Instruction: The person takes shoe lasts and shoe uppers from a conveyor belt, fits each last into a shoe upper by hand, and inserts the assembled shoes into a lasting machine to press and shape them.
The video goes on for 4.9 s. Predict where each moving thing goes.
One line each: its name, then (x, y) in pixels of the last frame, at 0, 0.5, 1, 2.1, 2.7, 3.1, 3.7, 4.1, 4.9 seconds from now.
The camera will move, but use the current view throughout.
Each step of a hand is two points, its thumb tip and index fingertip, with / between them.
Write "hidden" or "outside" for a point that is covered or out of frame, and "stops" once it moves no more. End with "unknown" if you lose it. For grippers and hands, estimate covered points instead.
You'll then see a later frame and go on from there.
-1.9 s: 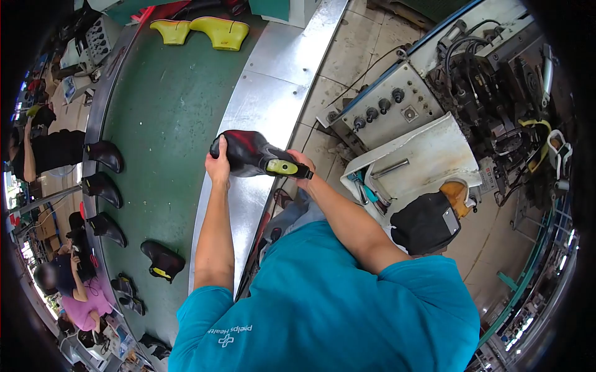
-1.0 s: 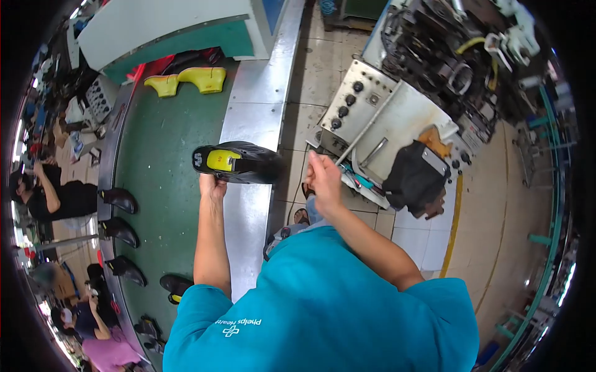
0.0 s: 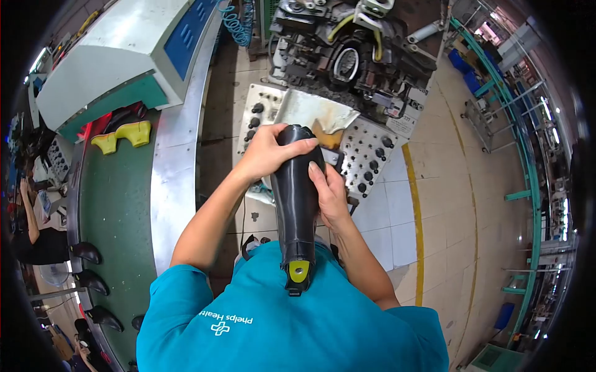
black boot on yellow last: (298, 205) (335, 186) (328, 149) (349, 79) (345, 84) stops
left hand: (313, 145)/(303, 145) (357, 129)/(333, 130) (356, 88)/(344, 89) (345, 46)/(346, 66) (337, 55)/(342, 75) (326, 70)/(337, 74) (337, 61)/(344, 75) stops
right hand: (311, 166)/(306, 169) (355, 149)/(344, 156) (354, 126)/(342, 128) (367, 64)/(350, 67) (364, 69)/(354, 76) (363, 84)/(354, 85) (365, 79)/(348, 84) stops

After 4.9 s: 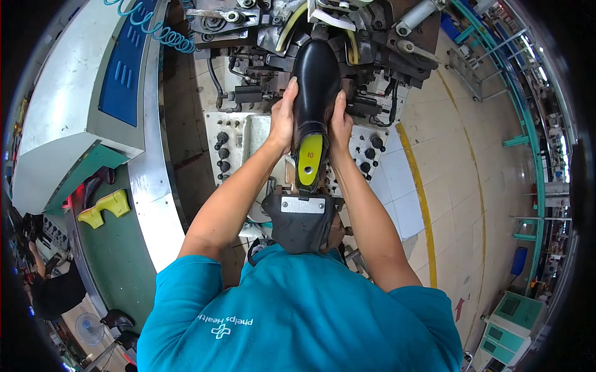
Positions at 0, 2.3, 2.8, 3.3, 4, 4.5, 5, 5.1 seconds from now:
black boot on yellow last: (314, 112) hidden hidden (311, 120) (311, 122) (311, 117) (199, 266) (176, 296)

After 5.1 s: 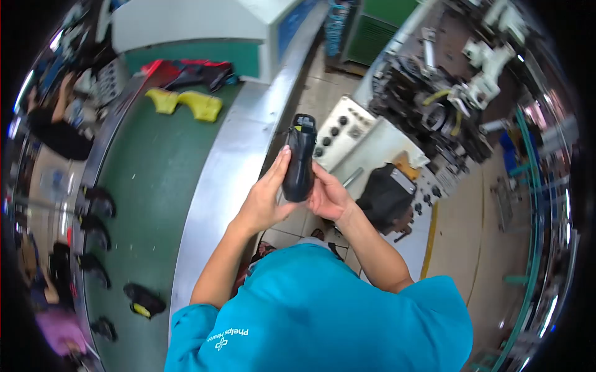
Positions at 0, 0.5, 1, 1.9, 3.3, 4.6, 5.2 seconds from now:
black boot on yellow last: (299, 159) (202, 183) (204, 203) (146, 232) (143, 260) stops
yellow shoe last: (200, 105) (200, 105) (200, 105) (200, 105) (196, 120) (197, 190) (241, 183)
left hand: (297, 201)/(290, 149) (204, 210)/(184, 187) (206, 219)/(176, 194) (137, 234)/(129, 244) (206, 200)/(190, 207) (152, 181)/(156, 179) (216, 171)/(207, 177)
right hand: (315, 160)/(294, 164) (218, 186)/(218, 208) (187, 172)/(190, 192) (202, 173)/(204, 176) (195, 130)/(203, 117) (231, 204)/(224, 185) (269, 193)/(261, 174)

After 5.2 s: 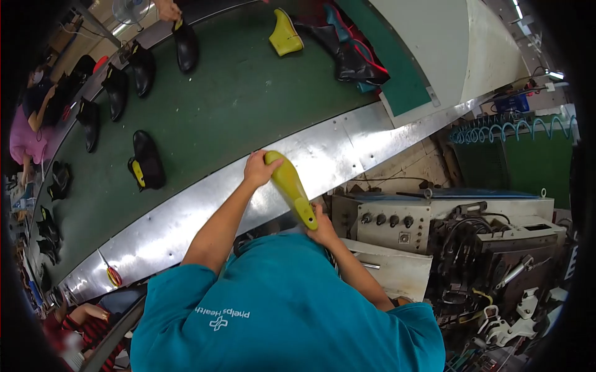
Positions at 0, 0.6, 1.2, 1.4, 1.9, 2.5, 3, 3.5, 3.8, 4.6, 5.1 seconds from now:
yellow shoe last: (291, 188) (292, 189) (267, 205) (281, 225) (292, 198) (290, 196) (291, 193) (286, 173) (273, 162) (300, 249) (345, 347)
black leather boot upper: (352, 58) (347, 59) (287, 154) (280, 200) (309, 231) (295, 194) (295, 188) (301, 182) (286, 174) (304, 249) (354, 355)
left hand: (281, 162)/(268, 154) (280, 160)/(275, 158) (227, 130)/(259, 132) (226, 168)/(234, 159) (290, 200)/(290, 199) (277, 158)/(273, 156) (285, 153)/(278, 154) (268, 137)/(274, 141) (270, 128)/(279, 136) (329, 198)/(325, 198) (391, 342)/(386, 328)
right hand: (305, 226)/(314, 204) (336, 72)/(333, 72) (348, 136)/(330, 129) (336, 203)/(320, 194) (335, 232)/(321, 227) (316, 204)/(305, 203) (310, 202)/(305, 202) (344, 197)/(332, 198) (328, 246)/(344, 226) (289, 304)/(337, 296) (377, 341)/(367, 340)

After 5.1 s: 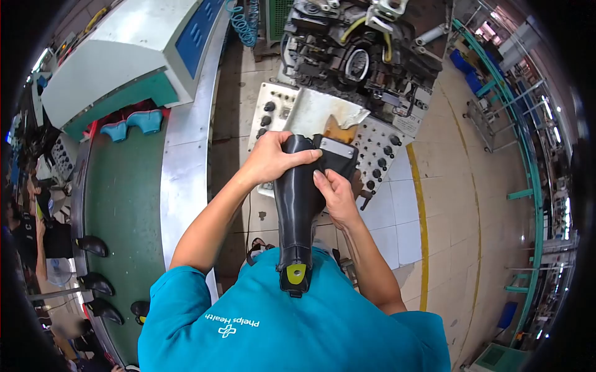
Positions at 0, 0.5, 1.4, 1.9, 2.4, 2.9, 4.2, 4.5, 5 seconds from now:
yellow shoe last: (296, 216) (352, 177) (365, 82) (364, 80) (358, 86) (353, 92) (357, 87) (357, 88) (354, 97)
black leather boot upper: (296, 209) (351, 175) (361, 79) (361, 79) (357, 83) (354, 87) (357, 85) (358, 86) (354, 94)
left hand: (314, 154)/(299, 157) (375, 125)/(357, 127) (355, 51)/(361, 67) (354, 50)/(358, 67) (340, 67)/(347, 76) (335, 72)/(343, 81) (346, 55)/(353, 71) (342, 54)/(353, 73) (277, 152)/(283, 167)
right hand: (316, 173)/(316, 185) (368, 157)/(356, 155) (376, 69)/(362, 68) (377, 66)/(362, 66) (377, 79)/(366, 82) (374, 90)/(363, 92) (378, 77)/(362, 83) (379, 75)/(363, 85) (368, 93)/(351, 92)

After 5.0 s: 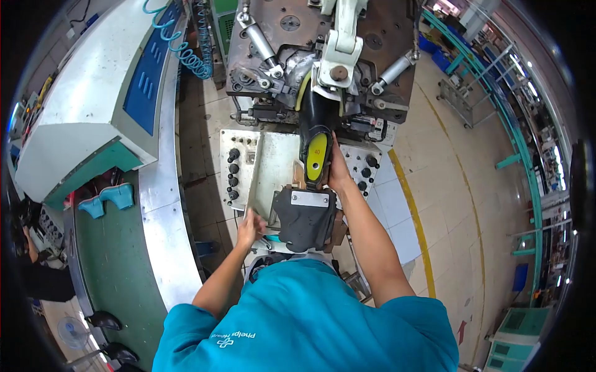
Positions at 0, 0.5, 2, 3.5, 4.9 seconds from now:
yellow shoe last: (318, 144) (316, 141) (318, 132) (318, 138) (137, 300)
black leather boot upper: (318, 136) (318, 132) (319, 123) (319, 130) (136, 300)
left hand: (250, 209)/(260, 219) (232, 274)/(243, 283) (236, 302)/(242, 311) (239, 290)/(241, 296) (154, 308)/(132, 302)
right hand: (334, 133)/(315, 133) (330, 140)/(313, 141) (330, 137)/(313, 134) (328, 138)/(315, 134) (155, 310)/(128, 288)

